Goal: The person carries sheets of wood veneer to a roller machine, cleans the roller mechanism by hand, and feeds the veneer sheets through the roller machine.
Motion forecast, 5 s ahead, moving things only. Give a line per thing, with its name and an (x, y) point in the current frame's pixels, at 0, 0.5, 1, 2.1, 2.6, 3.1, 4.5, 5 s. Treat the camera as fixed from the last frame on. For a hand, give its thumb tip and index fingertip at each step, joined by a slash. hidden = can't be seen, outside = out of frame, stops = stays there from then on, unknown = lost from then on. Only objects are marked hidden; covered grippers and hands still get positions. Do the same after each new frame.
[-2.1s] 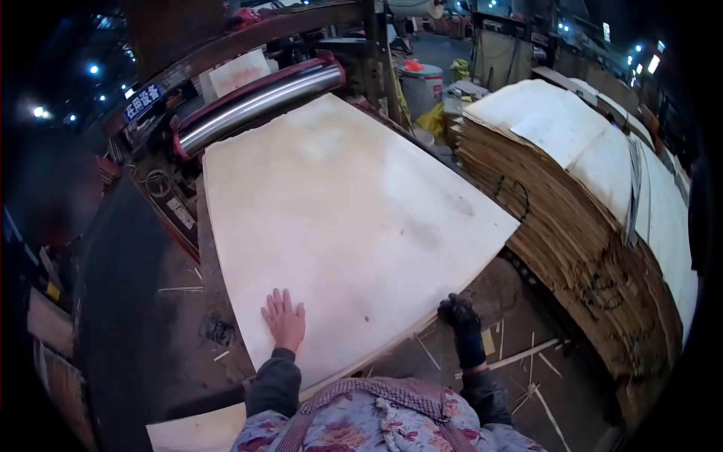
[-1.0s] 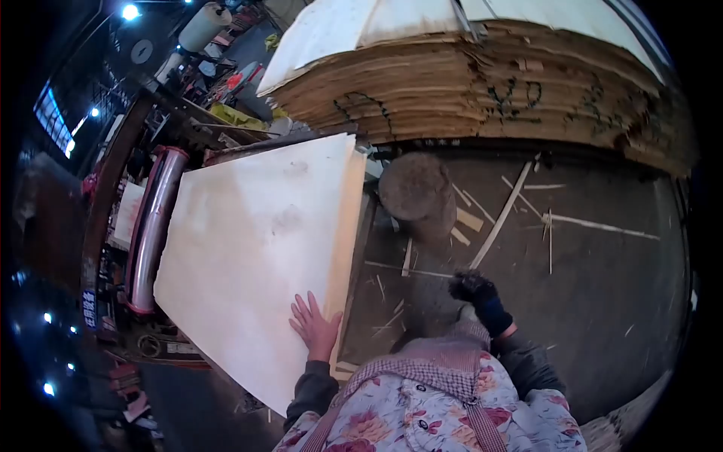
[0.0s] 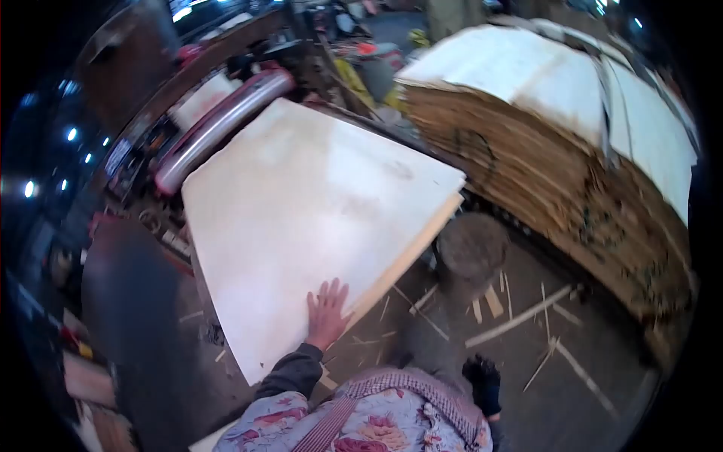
left hand: (351, 314)/(344, 286) (316, 287)/(303, 267) (307, 285)/(292, 268) (331, 278)/(325, 262) (439, 319)/(444, 303) (559, 398)/(568, 388) unknown
right hand: (482, 364)/(476, 358) (448, 337)/(442, 337) (422, 329)/(416, 331) (448, 408)/(453, 403) (442, 448)/(446, 447) outside unknown

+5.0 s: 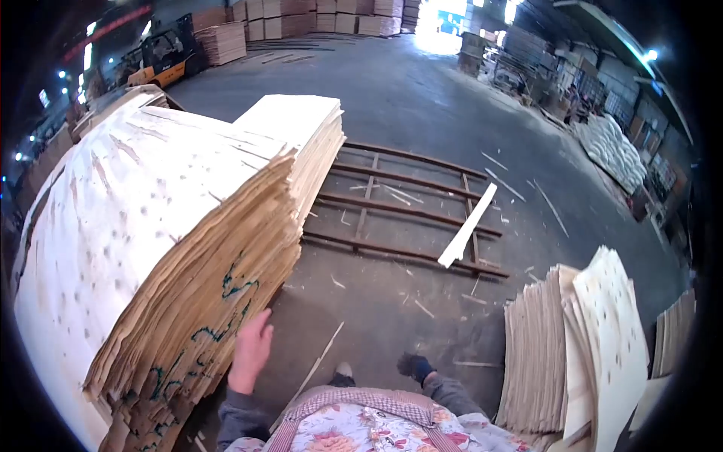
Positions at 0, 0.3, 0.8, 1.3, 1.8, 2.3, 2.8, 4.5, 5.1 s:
bunch of pale veneer sheets with small knots: (288, 115) (288, 115) (288, 115) (288, 115) (288, 115) (260, 103) (270, 97) (318, 107) (349, 82)
left hand: (269, 330)/(268, 313) (248, 204)/(247, 185) (255, 139)/(247, 134) (247, 152)/(236, 147) (242, 140)/(231, 141) (240, 144)/(228, 146) (237, 158)/(224, 159) (288, 161)/(282, 165) (321, 125)/(315, 130)
right hand: (403, 361)/(397, 358) (429, 346)/(424, 349) (414, 259)/(412, 260) (335, 179)/(330, 182) (287, 169)/(288, 176) (278, 166)/(277, 170) (273, 161)/(271, 164) (399, 131)/(400, 135) (399, 107)/(403, 111)

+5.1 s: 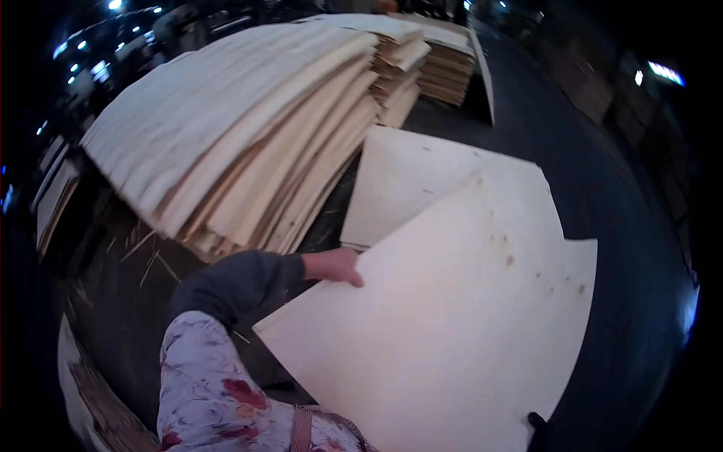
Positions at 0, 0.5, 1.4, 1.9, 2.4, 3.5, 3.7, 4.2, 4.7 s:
bunch of pale veneer sheets with small knots: (452, 322) (319, 285) (67, 147) (138, 117) stops
bunch of pale veneer sheets with dark knots: (407, 181) (407, 181) (407, 181) (407, 181) (407, 181) (441, 211) (441, 211) (441, 232) (438, 305)

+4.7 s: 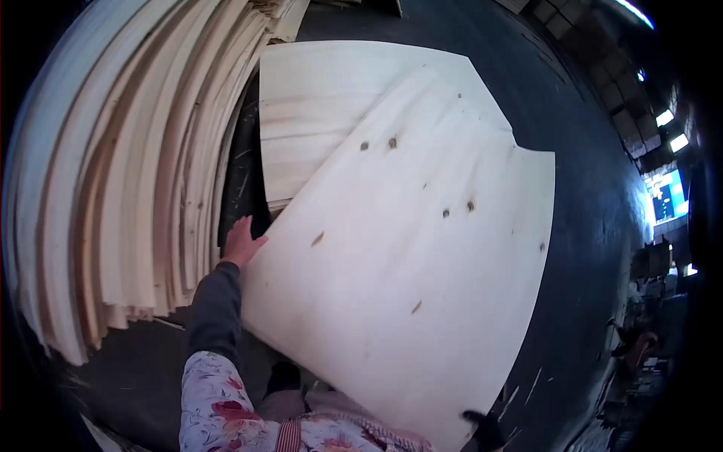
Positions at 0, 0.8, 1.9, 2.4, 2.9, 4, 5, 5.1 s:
bunch of pale veneer sheets with dark knots: (407, 260) (409, 254) (241, 244) hidden (19, 207) stops
bunch of pale streaked veneer sheets: (316, 107) (316, 107) (316, 107) (316, 107) (316, 107) (290, 134) (281, 125) (282, 125)
left hand: (265, 239)/(249, 217) (290, 269)/(284, 261) unknown
right hand: (476, 410)/(475, 406) (494, 346)/(493, 343) outside unknown

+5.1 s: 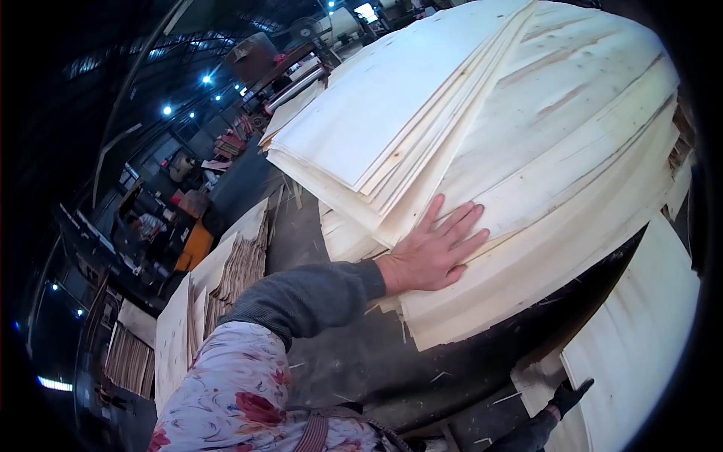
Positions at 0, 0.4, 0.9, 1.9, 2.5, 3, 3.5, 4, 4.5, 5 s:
bunch of pale streaked veneer sheets: (633, 333) (641, 387) hidden hidden hidden (101, 307) (149, 225) (191, 177) (206, 164) (223, 142)
left hand: (463, 267)/(486, 234) (461, 266)/(488, 236) (457, 366)/(478, 344) (495, 413)/(500, 403) outside (155, 295)/(164, 292) (157, 272)/(162, 271) (168, 230)/(171, 232) (188, 199)/(187, 203) (205, 172)/(205, 175)
right hand: (577, 379)/(591, 377) (557, 407)/(572, 402) outside unknown

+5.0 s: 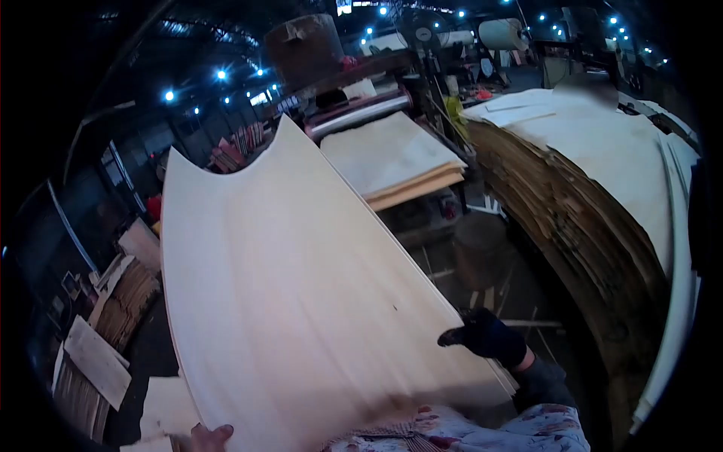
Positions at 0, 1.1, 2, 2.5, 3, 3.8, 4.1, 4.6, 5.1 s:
bunch of pale streaked veneer sheets: (299, 299) (357, 155) (353, 144) (363, 152) (365, 143) (366, 130) (372, 119) (341, 117) (348, 118)
left hand: (228, 430)/(221, 424) (294, 193)/(291, 194) (305, 195)/(300, 195) (309, 196)/(303, 192) (309, 197)/(305, 196) (332, 129)/(334, 130) (357, 107)/(360, 108) (311, 112)/(314, 111) (296, 135)/(299, 134)
right hand: (449, 337)/(442, 324) (427, 146)/(428, 137) (413, 171)/(416, 175) (423, 178)/(429, 178) (381, 182)/(379, 183) (382, 178)/(380, 183) (370, 171)/(372, 174) (363, 180)/(365, 181) (365, 181)/(367, 180)

